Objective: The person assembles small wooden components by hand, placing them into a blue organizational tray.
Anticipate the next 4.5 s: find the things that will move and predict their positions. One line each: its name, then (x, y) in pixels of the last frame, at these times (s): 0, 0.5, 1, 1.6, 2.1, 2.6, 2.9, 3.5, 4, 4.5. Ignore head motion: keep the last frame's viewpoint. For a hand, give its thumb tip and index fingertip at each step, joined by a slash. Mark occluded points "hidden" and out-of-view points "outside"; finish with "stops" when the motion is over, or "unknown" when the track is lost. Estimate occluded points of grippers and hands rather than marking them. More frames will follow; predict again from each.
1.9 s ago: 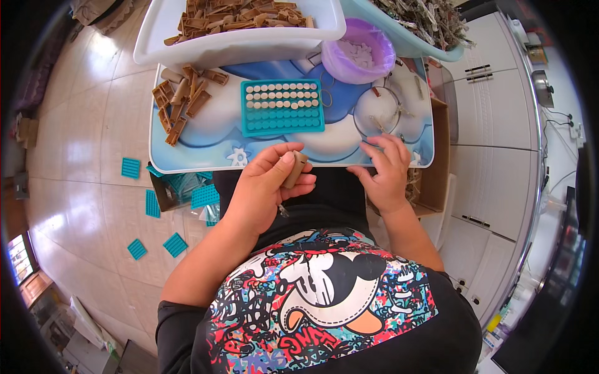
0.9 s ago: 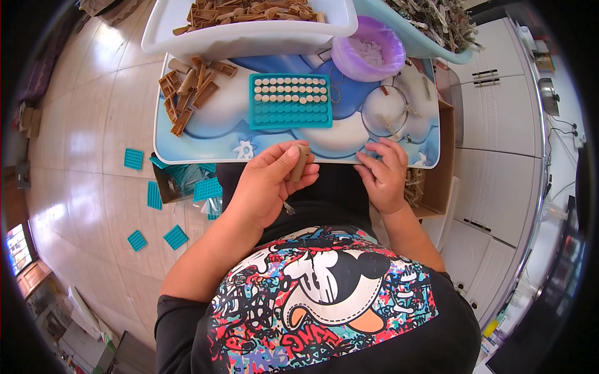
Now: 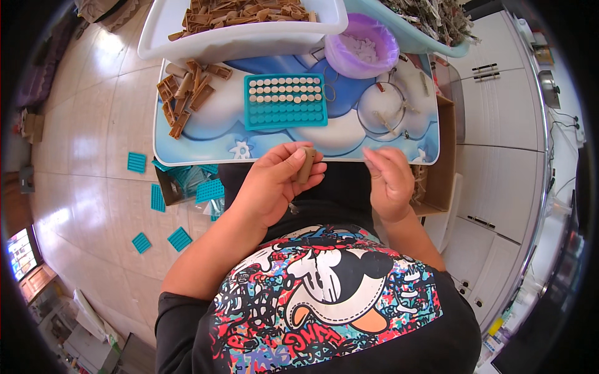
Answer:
brown casing with dangling LED: (305, 165) (305, 162) (308, 164) (316, 165) (308, 160) (320, 174) (451, 180) hidden hidden hidden
small clear plastic tab: (366, 151) (317, 154) (320, 154) (326, 156) (317, 150) hidden hidden hidden hidden hidden
brown casing half: (180, 124) (180, 124) (180, 124) (180, 124) (180, 124) (180, 124) (178, 122) (217, 132) (301, 185) (302, 186)
small circuit board with wired LED: (384, 121) (384, 121) (384, 121) (384, 121) (384, 121) (384, 121) (384, 121) (384, 121) (394, 137) (360, 163)
left hand: (299, 149)/(312, 145) (298, 146)/(312, 144) (301, 145)/(314, 145) (307, 148)/(324, 146) (299, 143)/(317, 142) (290, 154)/(297, 151) (186, 135)/(176, 125) (201, 128)/(204, 125) (317, 153)/(312, 168) (320, 154)/(328, 151)
right hand: (363, 166)/(368, 153) (326, 159)/(326, 150) (326, 160)/(331, 150) (332, 160)/(336, 154) (321, 153)/(327, 148) (329, 186)/(328, 153) (462, 175)/(459, 166) (398, 140)/(404, 134) (387, 135)/(391, 131) (366, 173)/(368, 167)

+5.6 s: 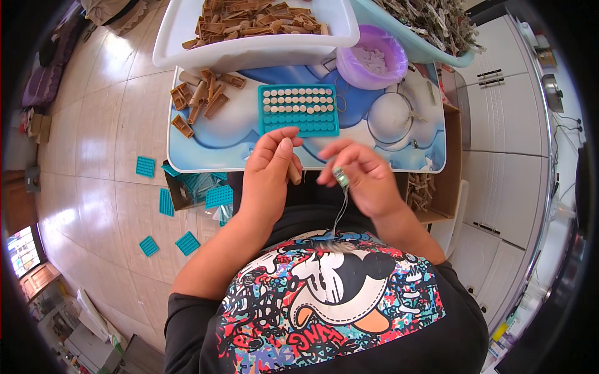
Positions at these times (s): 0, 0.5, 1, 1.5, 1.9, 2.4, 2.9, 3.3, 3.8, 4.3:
brown casing half: (294, 173) (294, 174) (301, 172) (301, 168) (301, 162) (297, 157) (287, 151) (287, 152) (292, 156) (296, 150)
small circuit board with wired LED: (342, 179) (327, 187) (326, 188) (304, 160) (301, 157) (296, 153) (286, 148) (286, 149) (292, 150) (296, 146)
left hand: (292, 142)/(298, 133) (285, 143)/(286, 125) (296, 145)/(303, 142) (292, 147)/(311, 144) (288, 145)/(309, 142) (289, 147)/(301, 140) (276, 143)/(284, 133) (276, 143)/(286, 135) (284, 146)/(294, 139) (289, 140)/(299, 134)
right hand: (343, 169)/(338, 168) (333, 174)/(326, 178) (328, 178)/(322, 182) (313, 156)/(316, 152) (311, 154)/(316, 151) (312, 161)/(324, 145) (305, 174)/(316, 151) (304, 176)/(305, 169) (300, 182)/(300, 170) (338, 113)/(338, 106)

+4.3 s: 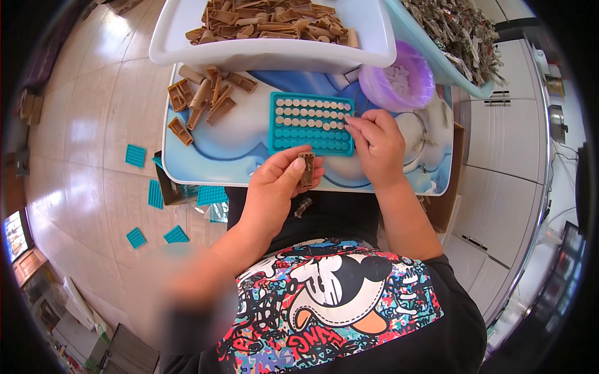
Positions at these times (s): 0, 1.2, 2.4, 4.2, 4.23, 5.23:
brown casing half: (306, 169) (305, 170) (307, 173) (296, 187) (296, 187) (308, 182)
small circuit board with wired LED: (308, 165) (307, 166) (307, 170) (296, 181) (296, 182) hidden
brown casing cover: (220, 110) (220, 110) (220, 110) (304, 191) (304, 191) (311, 182)
silver button battery: (341, 125) (311, 157) hidden hidden hidden hidden
silver button battery: (333, 125) (333, 125) (308, 161) hidden hidden hidden
left hand: (299, 157)/(309, 148) (301, 157)/(310, 151) (302, 157)/(313, 152) (277, 158)/(309, 159) (277, 158)/(309, 159) (312, 190)/(301, 154)
right hand: (352, 129)/(353, 122) (321, 159)/(327, 154) (315, 165)/(317, 157) (317, 204)/(315, 170) (316, 204)/(313, 171) (319, 204)/(320, 163)

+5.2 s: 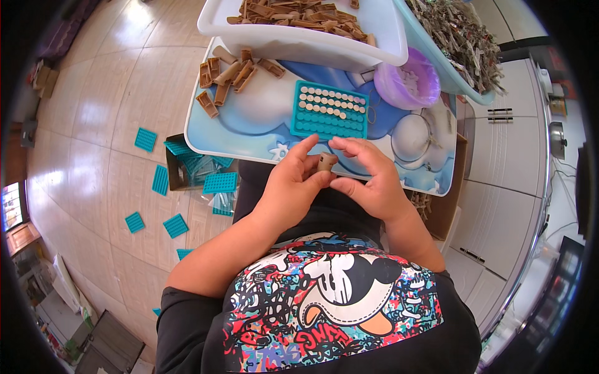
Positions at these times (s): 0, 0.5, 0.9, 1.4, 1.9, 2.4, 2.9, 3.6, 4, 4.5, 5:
brown casing half: (323, 165) (346, 172) (344, 166) (335, 164) (329, 165) (325, 167) (324, 167) (324, 169) (327, 175) stops
brown casing cover: (327, 164) (348, 169) (346, 165) (337, 163) (331, 163) (327, 166) (326, 166) (326, 168) (329, 174) stops
small clear plastic tab: hidden hidden hidden hidden (424, 74) (349, 149) (340, 161) (337, 163) (341, 166) (345, 166) (343, 172)
left hand: (327, 172)/(318, 140) (338, 180)/(336, 168) (343, 168)/(348, 151) (333, 158)/(340, 152) (328, 154)/(333, 150) (320, 150)/(334, 151) (319, 149)/(335, 150) (323, 152)/(334, 155) (328, 153)/(340, 157) stops
right hand: (333, 184)/(337, 144) (356, 174)/(351, 158) (373, 151)/(376, 131) (400, 75)/(398, 72) (427, 73)/(425, 68) (362, 150)/(355, 141) (349, 163)/(350, 154) (344, 169)/(347, 159) (349, 170)/(353, 165) (351, 170)/(356, 165) (347, 178)/(352, 166)

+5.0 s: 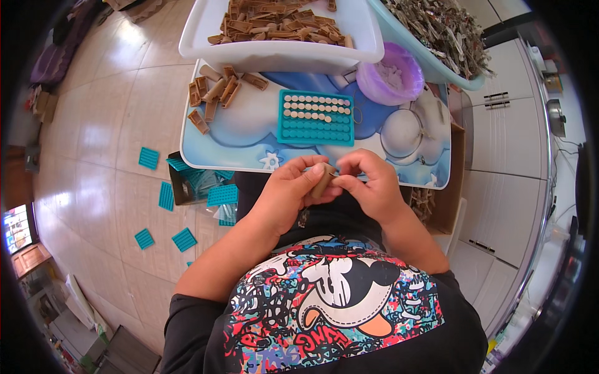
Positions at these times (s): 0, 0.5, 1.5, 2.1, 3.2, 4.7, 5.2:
brown casing half: (320, 182) (457, 201) hidden hidden hidden hidden hidden
brown casing cover: (322, 181) (457, 199) hidden hidden hidden hidden hidden
brown casing half: (255, 81) (259, 105) (270, 167) (331, 203) (318, 176) (319, 167) (310, 161)
small circuit board with wired LED: (427, 136) (427, 136) (458, 138) (352, 179) (329, 180) (318, 164) (309, 159)
left hand: (319, 162)/(331, 164) (261, 98)/(276, 79) (276, 135)/(285, 136) (344, 178)/(348, 181) (311, 149)/(323, 146) (313, 153)/(316, 146) (303, 147)/(305, 140)
right hand: (338, 180)/(342, 168) (471, 203)/(462, 194) (455, 141)/(458, 138) (355, 183)/(365, 165) (336, 175)/(343, 171) (321, 190)/(336, 175) (327, 197)/(329, 180)

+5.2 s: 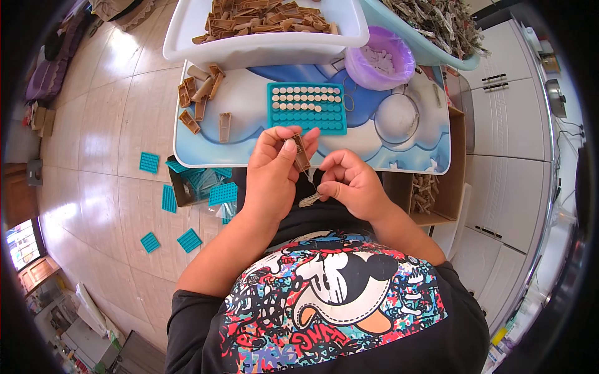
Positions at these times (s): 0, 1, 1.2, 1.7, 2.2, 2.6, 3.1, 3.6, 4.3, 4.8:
brown casing half: (299, 152) (306, 157) (305, 155) (302, 166) (294, 161) stops
silver button battery: (318, 108) (318, 108) (318, 108) (318, 108) (318, 111) (316, 141) (293, 151) hidden hidden hidden
silver button battery: (311, 107) (311, 107) (311, 107) (311, 107) (311, 107) (311, 107) (311, 107) (313, 121) hidden hidden
silver button battery: (304, 107) (304, 107) (304, 107) (304, 107) (304, 107) (304, 107) (304, 107) (304, 107) (305, 119) (289, 144)
left hand: (291, 139)/(294, 132) (298, 144)/(301, 135) (299, 145)/(302, 136) (294, 151)/(301, 145) stops
right hand: (321, 188)/(322, 171) (317, 179)/(320, 166) (314, 180)/(313, 170) (318, 168)/(317, 161) (324, 115)/(327, 109) (324, 146)/(326, 142) (303, 156)/(305, 149) (324, 129)/(326, 123) (319, 124)/(319, 115) (305, 150)/(309, 143)

